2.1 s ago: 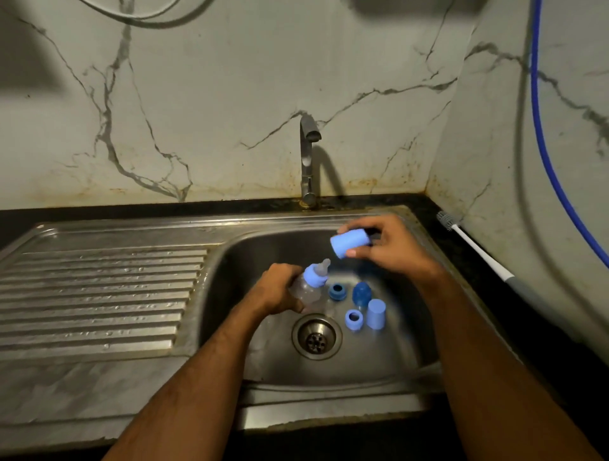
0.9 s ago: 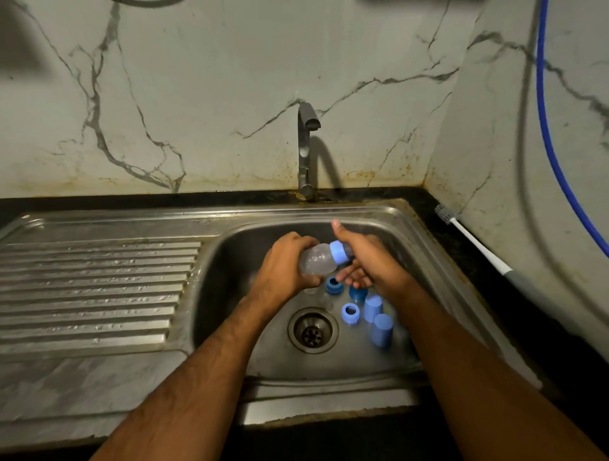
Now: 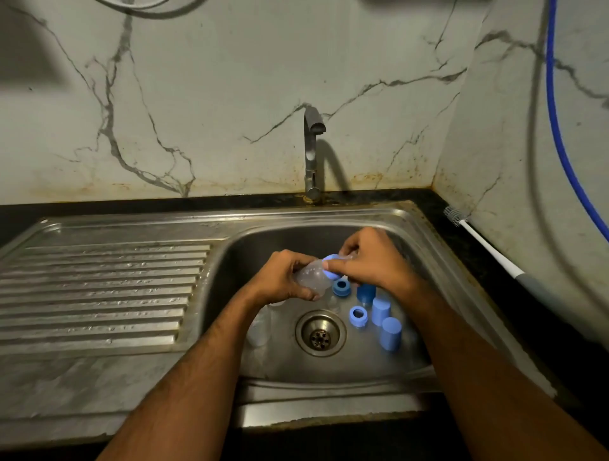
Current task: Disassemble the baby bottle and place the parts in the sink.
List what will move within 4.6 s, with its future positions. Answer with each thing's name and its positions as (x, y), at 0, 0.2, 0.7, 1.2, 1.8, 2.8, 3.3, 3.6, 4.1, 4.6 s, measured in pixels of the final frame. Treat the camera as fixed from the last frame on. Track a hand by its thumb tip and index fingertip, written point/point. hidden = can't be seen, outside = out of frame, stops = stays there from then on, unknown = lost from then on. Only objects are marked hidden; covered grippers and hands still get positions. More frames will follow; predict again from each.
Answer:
clear baby bottle body: (312, 277) (313, 273) (312, 270) (310, 282) (293, 339) (286, 342) stops
light blue screw ring: (331, 266) (331, 257) (330, 256) (335, 249) (339, 253) (332, 262) (329, 258) (329, 261) stops
clear silicone nipple: (345, 259) (346, 250) (346, 248) (352, 246) (358, 251) (345, 255) (328, 249) (328, 253) (332, 264) (334, 260)
left hand: (318, 296)/(324, 268) (318, 293)/(322, 265) (321, 291)/(320, 262) (314, 302)/(314, 266) (289, 344)/(308, 316) (322, 258)/(328, 264) (324, 249)/(329, 245) (325, 253)/(333, 251) (328, 263)/(329, 258) (327, 255)/(327, 251)
right hand: (327, 265)/(338, 261) (322, 264)/(331, 241) (327, 270)/(326, 243) (332, 265)/(334, 242) (338, 267)/(342, 248) (328, 273)/(333, 257) (336, 255)/(331, 251) (330, 255)/(332, 255) (330, 264)/(333, 255) (339, 268)/(323, 253)

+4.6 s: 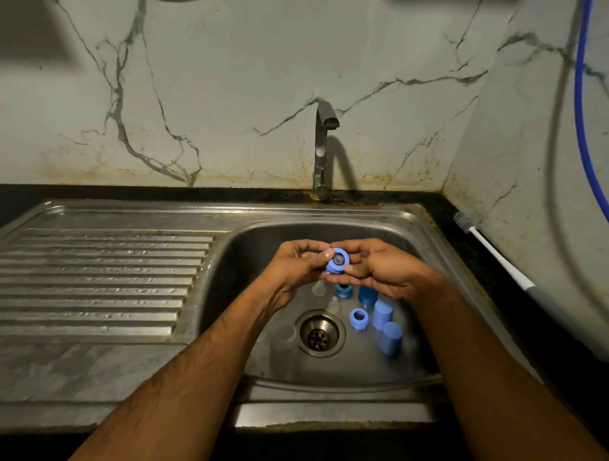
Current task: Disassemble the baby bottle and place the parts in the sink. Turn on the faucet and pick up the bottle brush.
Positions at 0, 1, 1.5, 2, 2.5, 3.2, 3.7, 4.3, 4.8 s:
light blue screw ring: (338, 261) (333, 266) (355, 305) (361, 356) stops
clear silicone nipple: (339, 259) (321, 268) (327, 300) (333, 331) (339, 362) stops
left hand: (332, 255)/(332, 250) (327, 280)/(328, 272) (339, 331)/(335, 322) (335, 360)/(336, 342) (339, 357)/(338, 341) (323, 234)/(322, 234) (327, 173)/(322, 176) (326, 174)/(322, 179) (324, 174)/(321, 181)
right hand: (343, 269)/(328, 252) (330, 279)/(329, 259) (359, 318)/(356, 298) (366, 362)/(365, 338) (361, 323)/(360, 320) (356, 238)/(362, 233) (356, 234)/(359, 234) (354, 234)/(359, 225) (353, 234)/(359, 224)

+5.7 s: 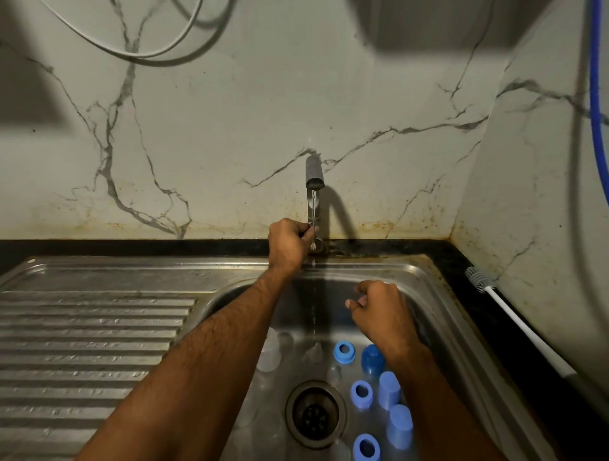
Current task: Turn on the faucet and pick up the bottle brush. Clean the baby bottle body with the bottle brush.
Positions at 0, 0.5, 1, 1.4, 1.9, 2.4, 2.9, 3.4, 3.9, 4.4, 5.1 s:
white and gray bottle brush: (552, 357) (552, 357) (548, 353) (545, 349) (550, 370) (509, 355) (402, 348) (383, 340) (384, 341) (402, 328) (402, 330)
clear bottle body with blue print: (270, 351) (270, 351) (270, 351) (270, 351) (270, 351) (270, 351) (270, 351) (270, 351) (270, 359) (307, 314) (291, 309)
left hand: (316, 228)/(316, 236) (304, 233)/(302, 236) (293, 300)/(293, 307) (377, 309)/(374, 315) (431, 325)/(424, 330) (402, 321)/(397, 336) (308, 320)/(306, 333) (276, 337)/(264, 326) (282, 355)/(270, 332) (315, 313)/(298, 299) (301, 315)/(299, 294)
right hand: (350, 296)/(358, 281) (349, 300)/(354, 290) (366, 313)/(372, 307) (509, 337)/(509, 336) (542, 369)/(550, 364) (495, 361)/(500, 344) (399, 352)/(405, 357) (371, 344)/(382, 343) (375, 336)/(388, 336) (396, 322)/(408, 329) (391, 332)/(404, 343)

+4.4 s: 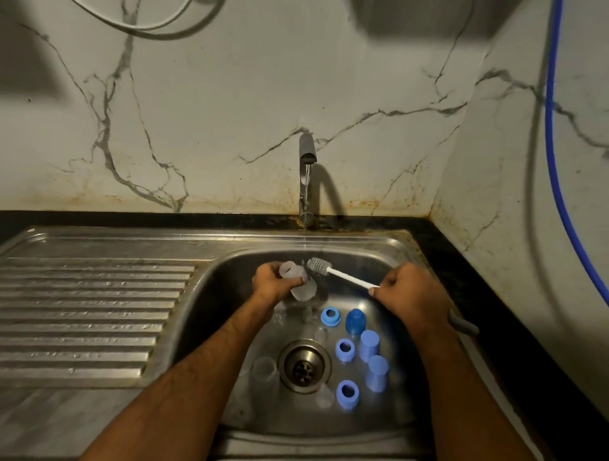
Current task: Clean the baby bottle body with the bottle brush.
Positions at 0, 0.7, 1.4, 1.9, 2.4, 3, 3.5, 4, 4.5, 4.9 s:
white and gray bottle brush: (382, 291) (381, 292) (356, 299) (333, 294) (330, 284) (337, 289) (335, 292) (335, 288) (335, 289) (330, 296)
clear bottle body with blue print: (298, 280) (284, 275) (281, 276) (270, 265) (263, 256) (268, 259) stops
left hand: (305, 279)/(290, 267) (293, 280)/(291, 262) (286, 262)/(289, 256) (278, 263)/(278, 260) (271, 240)/(270, 244) (276, 247)/(272, 245) stops
right hand: (376, 284)/(386, 290) (372, 292)/(383, 301) (348, 295)/(358, 307) (324, 290)/(325, 295) (321, 279)/(320, 286) (325, 288)/(325, 295) (326, 290)/(328, 299) (328, 285)/(324, 294) (326, 287)/(327, 298) (322, 292)/(322, 303)

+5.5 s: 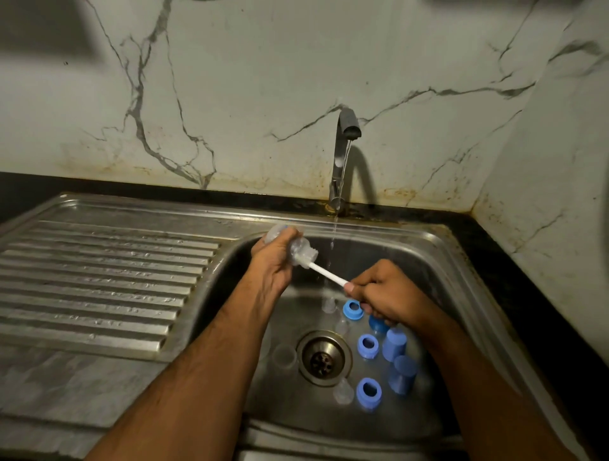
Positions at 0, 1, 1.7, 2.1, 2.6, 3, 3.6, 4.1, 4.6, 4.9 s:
white and gray bottle brush: (356, 289) (407, 281) (382, 286) (391, 285) (384, 286) (384, 287) (387, 287) (377, 290) (408, 285) (375, 285)
left hand: (304, 235)/(301, 232) (292, 224)/(280, 229) (306, 233)/(295, 233) (299, 230)/(292, 227) (303, 227)/(295, 227) (294, 232)/(289, 229) (293, 234)/(288, 233) (308, 233)/(296, 233) (294, 236)/(280, 235) (295, 238)/(279, 233)
right hand: (347, 283)/(345, 296) (403, 280)/(404, 294) (377, 285)/(375, 294) (384, 283)/(381, 292) (383, 286)/(378, 295) (380, 285)/(376, 295) (381, 285)/(379, 297) (373, 288)/(370, 298) (403, 284)/(401, 296) (369, 280)/(370, 295)

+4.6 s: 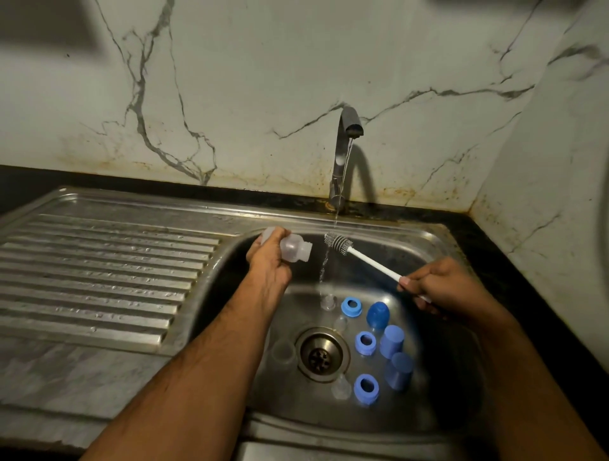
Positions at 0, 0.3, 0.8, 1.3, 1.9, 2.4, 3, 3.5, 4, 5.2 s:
white and gray bottle brush: (406, 282) (374, 283) (372, 277) (361, 272) (362, 279) (367, 277) (365, 280) (364, 272) (361, 281) (361, 281)
clear bottle body with blue print: (285, 244) (285, 245) (290, 234) (289, 234) (278, 237) (288, 237) (277, 238) (290, 234) (277, 238) (273, 235)
left hand: (294, 233)/(281, 231) (295, 235)/(280, 230) (302, 231)/(285, 218) (304, 224)/(280, 214) (296, 224)/(273, 222) (300, 229)/(281, 224) (293, 224)/(271, 227) (305, 229)/(281, 221) (293, 227)/(277, 231) (288, 227)/(270, 226)
right hand: (402, 281)/(400, 293) (369, 277)/(369, 292) (363, 270)/(368, 291) (351, 265)/(359, 284) (353, 271)/(357, 290) (358, 271)/(363, 290) (356, 273)/(362, 293) (354, 266)/(360, 285) (350, 274)/(359, 295) (350, 274)/(360, 296)

